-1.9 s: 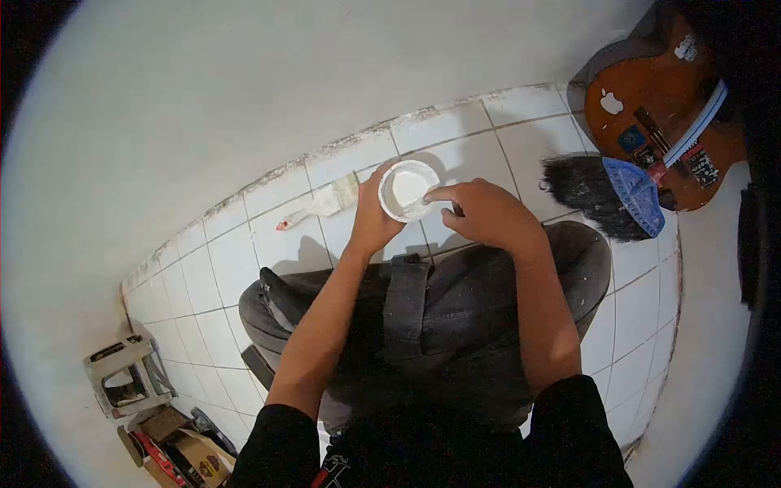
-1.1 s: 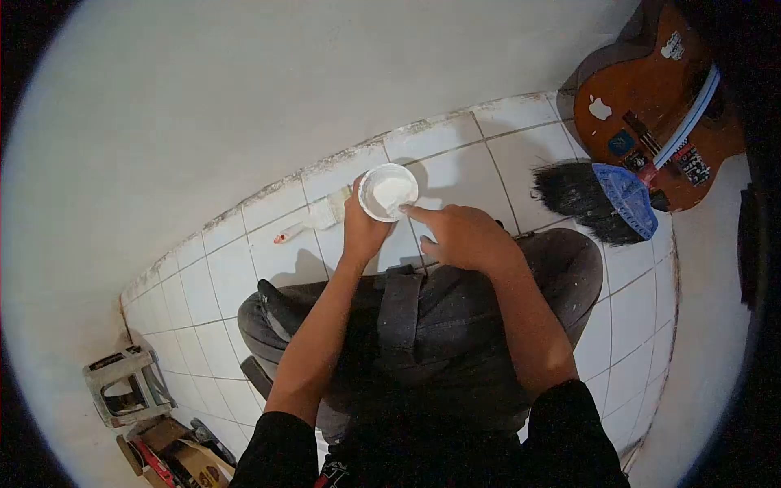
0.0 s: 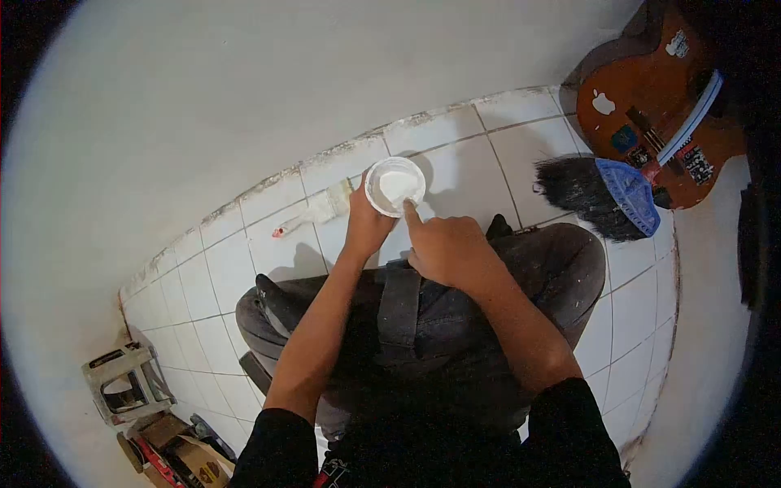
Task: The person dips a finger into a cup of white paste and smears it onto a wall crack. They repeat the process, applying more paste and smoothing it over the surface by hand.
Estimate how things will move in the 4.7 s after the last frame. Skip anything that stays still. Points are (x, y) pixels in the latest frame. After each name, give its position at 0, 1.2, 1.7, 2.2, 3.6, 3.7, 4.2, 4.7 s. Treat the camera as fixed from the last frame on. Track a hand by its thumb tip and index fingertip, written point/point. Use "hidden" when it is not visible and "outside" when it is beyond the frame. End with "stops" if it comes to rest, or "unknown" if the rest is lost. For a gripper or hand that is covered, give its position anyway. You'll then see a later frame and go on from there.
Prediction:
right hand: (415, 257)/(414, 205) (420, 243)/(422, 195) (412, 241)/(412, 193) (412, 238)/(407, 191) (429, 180)/(438, 147) (431, 178)/(435, 143) (426, 182)/(425, 140) (432, 176)/(422, 142)

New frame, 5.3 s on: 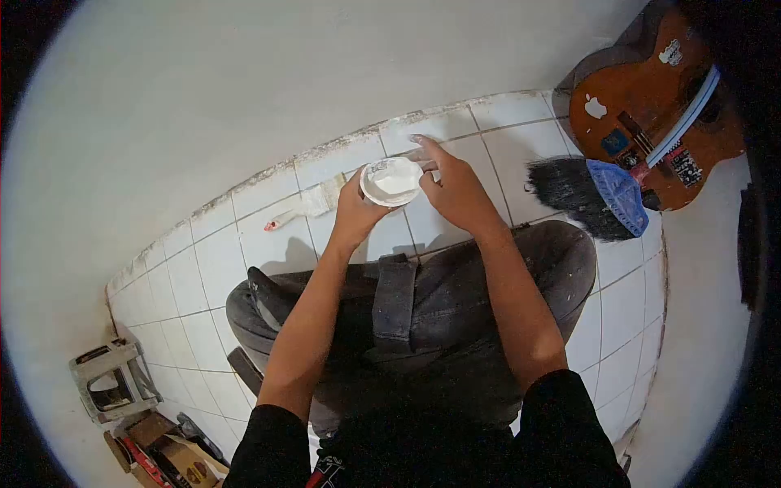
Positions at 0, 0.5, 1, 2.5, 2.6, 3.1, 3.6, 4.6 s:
white plastic cup of paste: (392, 182) (392, 184) (391, 205) (391, 210) (391, 211) (395, 206) (391, 191) (392, 191)
left hand: (405, 204)/(389, 170) (410, 210)/(387, 157) (368, 218)/(380, 188) (382, 225)/(383, 181) (389, 235)/(393, 183) (407, 237)/(404, 189) (413, 213)/(402, 176) (410, 213)/(400, 179)
right hand: (427, 175)/(419, 139) (425, 170)/(420, 136) (413, 177)/(408, 143) (418, 174)/(418, 146) (413, 174)/(414, 143) (417, 174)/(417, 139) (412, 194)/(403, 174) (406, 202)/(393, 176)

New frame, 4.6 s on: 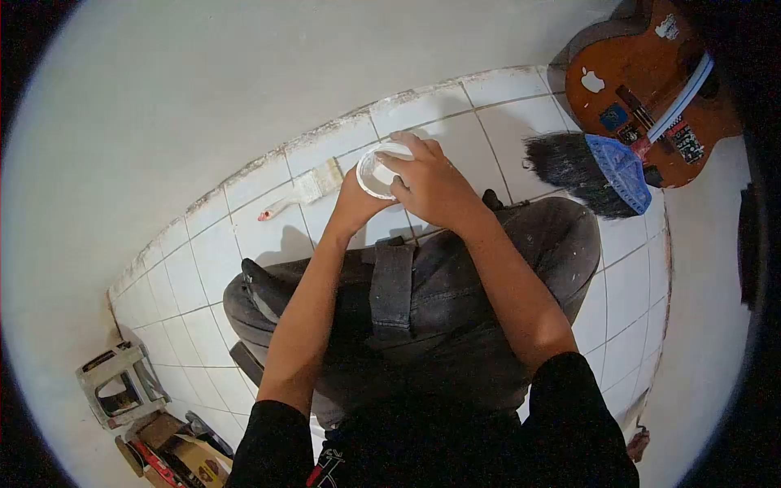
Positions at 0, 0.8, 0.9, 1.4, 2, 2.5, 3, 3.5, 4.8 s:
right hand: (399, 182)/(385, 156) (393, 186)/(388, 161) (388, 186)/(387, 162) (383, 196)/(376, 170) (381, 195)/(371, 176) (394, 181)/(386, 162) (389, 189)/(377, 158) (398, 178)/(387, 160) (382, 191)/(378, 188)

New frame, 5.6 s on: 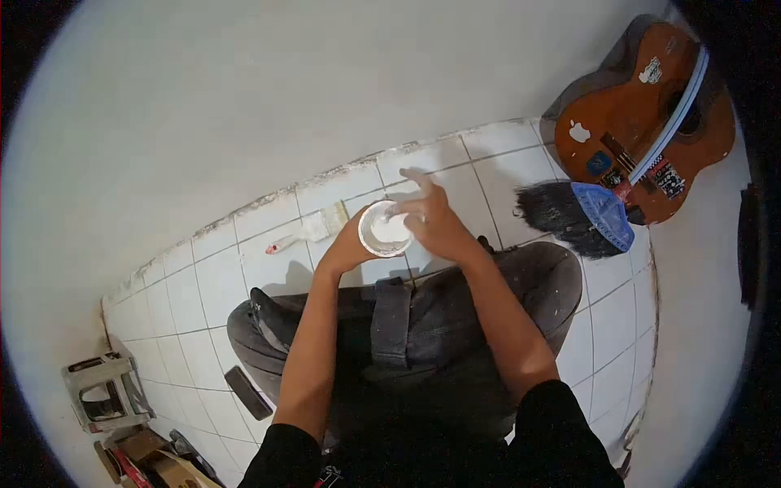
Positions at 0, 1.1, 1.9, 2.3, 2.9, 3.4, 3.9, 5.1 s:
white plastic cup of paste: (386, 229) (389, 230) (390, 232) (389, 232) (390, 233) (391, 237) (392, 238) (321, 267)
left hand: (399, 256)/(390, 206) (400, 261)/(395, 202) (403, 263)/(394, 207) (398, 262)/(389, 204) (401, 263)/(394, 208) (402, 262)/(395, 210) (403, 262)/(399, 213) (188, 306)/(187, 300)
right hand: (411, 220)/(392, 212) (395, 246)/(384, 228) (395, 246)/(385, 229) (386, 247)/(383, 233) (397, 239)/(382, 231) (395, 253)/(383, 245) (400, 251)/(391, 246) (241, 259)/(231, 225)

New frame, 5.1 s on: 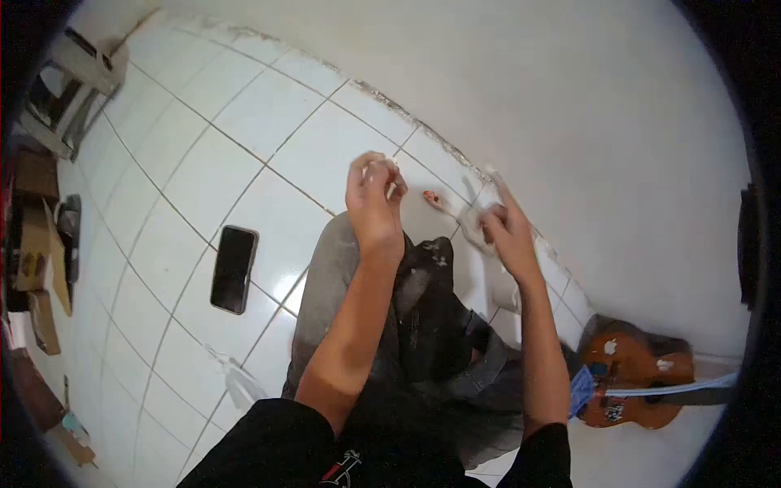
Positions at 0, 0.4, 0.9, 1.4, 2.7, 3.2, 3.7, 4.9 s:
left hand: (380, 163)/(376, 153) (363, 157)/(362, 148) (358, 157)/(354, 148) (358, 157)/(355, 148) (362, 157)/(361, 150) stops
right hand: (485, 211)/(496, 174) (437, 147)/(417, 109) (432, 125)/(403, 95) (440, 130)/(411, 98) (442, 126)/(412, 103) (428, 121)/(405, 100) (441, 126)/(414, 99) (432, 115)/(404, 91)

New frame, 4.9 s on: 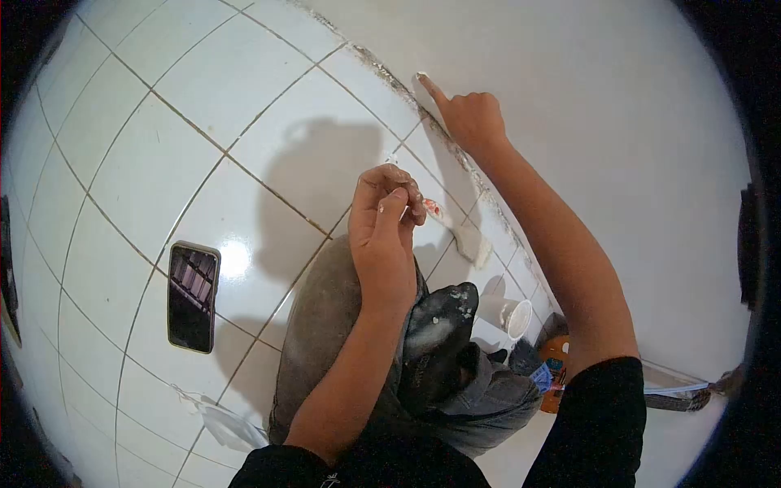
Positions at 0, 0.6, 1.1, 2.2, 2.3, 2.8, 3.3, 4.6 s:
right hand: (453, 114)/(426, 76) (458, 124)/(427, 86) (444, 119)/(416, 91) (461, 128)/(436, 93) (463, 133)/(439, 96) (455, 123)/(423, 88) (459, 120)/(431, 87) (453, 120)/(428, 91)

